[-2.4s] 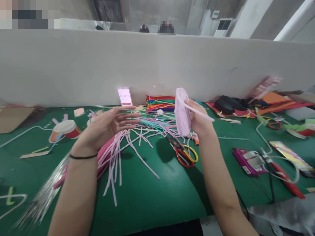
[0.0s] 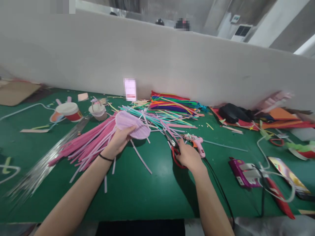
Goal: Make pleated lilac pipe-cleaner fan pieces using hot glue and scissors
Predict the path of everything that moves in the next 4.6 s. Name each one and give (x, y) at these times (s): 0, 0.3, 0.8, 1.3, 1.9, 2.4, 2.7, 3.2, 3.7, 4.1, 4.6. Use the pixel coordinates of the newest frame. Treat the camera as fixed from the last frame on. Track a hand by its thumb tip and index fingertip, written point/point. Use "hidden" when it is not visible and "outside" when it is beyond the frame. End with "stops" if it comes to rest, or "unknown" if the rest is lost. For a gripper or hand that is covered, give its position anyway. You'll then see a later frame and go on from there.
lilac pleated pipe-cleaner fan piece: (133, 125) (125, 122) (128, 124) (129, 122) (129, 120) (132, 120) (133, 117) (136, 117) (138, 117) stops
red and yellow handled scissors: (176, 150) (171, 146) (171, 139) (160, 144) (151, 149) (151, 148) (153, 145) (154, 146) (155, 147) stops
left hand: (138, 126)/(136, 121) (130, 123)/(128, 117) (124, 120)/(130, 118) (127, 123)/(130, 119) (122, 118)/(132, 115) (127, 131)/(133, 115) (139, 132)/(126, 109) (143, 131)/(129, 108) (141, 131)/(132, 111) (143, 131)/(133, 112) (142, 132)/(133, 114)
right hand: (180, 154)/(179, 143) (169, 146)/(172, 137) (167, 140)/(172, 133) (151, 153)/(162, 133) (148, 157)/(153, 140) (147, 158)/(152, 141) (149, 156)/(156, 139) (149, 157)/(157, 138) (154, 156)/(156, 139) (155, 155)/(155, 142) (154, 155)/(156, 142)

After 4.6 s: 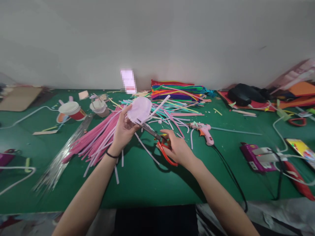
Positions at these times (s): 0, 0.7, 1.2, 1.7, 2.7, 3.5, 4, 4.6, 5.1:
lilac pleated pipe-cleaner fan piece: (140, 109) (140, 109) (141, 110) (141, 109) (128, 104) (156, 124) (162, 120) (158, 125) (158, 128)
red and yellow handled scissors: (161, 140) (160, 139) (161, 140) (160, 139) (152, 153) (158, 155) stops
left hand: (144, 125)/(133, 107) (144, 125)/(134, 110) (144, 126)/(134, 110) (144, 126)/(134, 110) (131, 120)/(119, 110) (143, 133)/(144, 116) (147, 129)/(146, 133) (144, 131)/(142, 134) (146, 124)/(144, 127)
right hand: (159, 147)/(160, 133) (157, 145)/(159, 134) (160, 144)/(158, 134) (159, 142)/(158, 130) (157, 159)/(150, 152) (174, 125)/(171, 133) (178, 124)/(173, 131) (187, 123)/(188, 127) (199, 132)/(205, 134)

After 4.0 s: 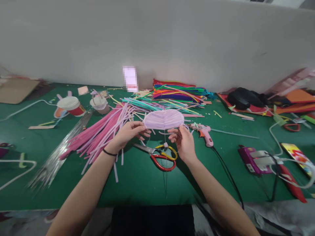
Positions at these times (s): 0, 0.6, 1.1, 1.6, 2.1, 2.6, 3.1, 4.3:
lilac pleated pipe-cleaner fan piece: (163, 119) (159, 125) (157, 128) (156, 132) stops
pink hot glue gun: (205, 132) (205, 132) (204, 130) (215, 128) (213, 131) stops
left hand: (149, 128)/(147, 132) (146, 129)/(143, 132) (147, 123)/(145, 125) (181, 125)/(180, 124) (169, 122)/(171, 123) (170, 125)/(169, 122) (160, 136)/(161, 130) (158, 129)/(157, 130)
right hand: (180, 124)/(175, 130) (189, 123)/(189, 128) (199, 133)/(205, 135) (208, 131)/(215, 134) (191, 137)/(191, 139) (183, 139)/(182, 140) (178, 137)/(177, 137) (174, 132)/(172, 131)

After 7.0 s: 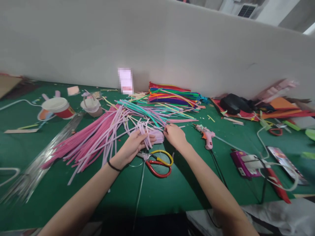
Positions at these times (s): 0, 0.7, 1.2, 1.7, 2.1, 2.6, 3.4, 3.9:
bunch of short lilac pipe-cleaner offcuts: (145, 135) (147, 136) (142, 138) (140, 137) (142, 140) (124, 130) (132, 135) (136, 137)
left hand: (149, 134)/(150, 133) (153, 134)/(154, 133) (148, 132)/(150, 131) (144, 130)/(146, 130) (152, 133)/(155, 134) (123, 119)/(129, 118) (131, 124)/(136, 121) (138, 123)/(144, 123)
right hand: (166, 131)/(165, 132) (154, 128)/(156, 130) (149, 153)/(150, 146) (180, 129)/(179, 125) (146, 141)/(145, 138) (155, 131)/(153, 131) (159, 114)/(159, 114) (140, 136)/(143, 137)

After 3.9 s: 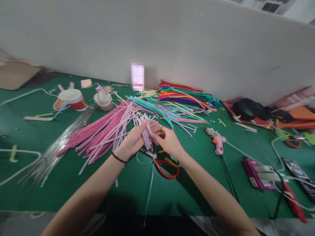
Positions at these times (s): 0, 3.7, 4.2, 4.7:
bunch of short lilac pipe-cleaner offcuts: (147, 134) (134, 133) (136, 136) (139, 143)
left hand: (149, 121)/(155, 121) (144, 126)/(139, 132) (146, 127)/(143, 131) (145, 125)/(151, 138)
right hand: (150, 135)/(153, 136) (157, 185)/(161, 172) (149, 131)/(147, 127) (147, 126)/(146, 126)

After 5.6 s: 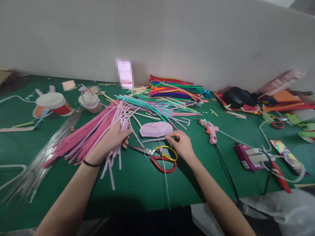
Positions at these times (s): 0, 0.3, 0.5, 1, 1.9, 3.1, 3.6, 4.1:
bunch of short lilac pipe-cleaner offcuts: (122, 134) (124, 139) (129, 139) (135, 140) (127, 137) (124, 133) (126, 137) (133, 136)
short lilac pipe-cleaner piece: hidden hidden hidden hidden (134, 144) (142, 138) (156, 140) (157, 138)
left hand: (134, 131)/(131, 127) (138, 132)/(137, 132) (141, 132)/(143, 130) (143, 135)/(149, 131) (133, 123)/(133, 125) (124, 117)/(124, 122) (143, 135)/(139, 136) (144, 140)/(137, 142)
right hand: (167, 137)/(167, 138) (173, 136)/(172, 137) (170, 136)/(170, 136) (174, 129)/(172, 132) (140, 148)/(143, 148) (152, 143)/(152, 143) (172, 137)/(170, 135) (174, 136)/(173, 132)

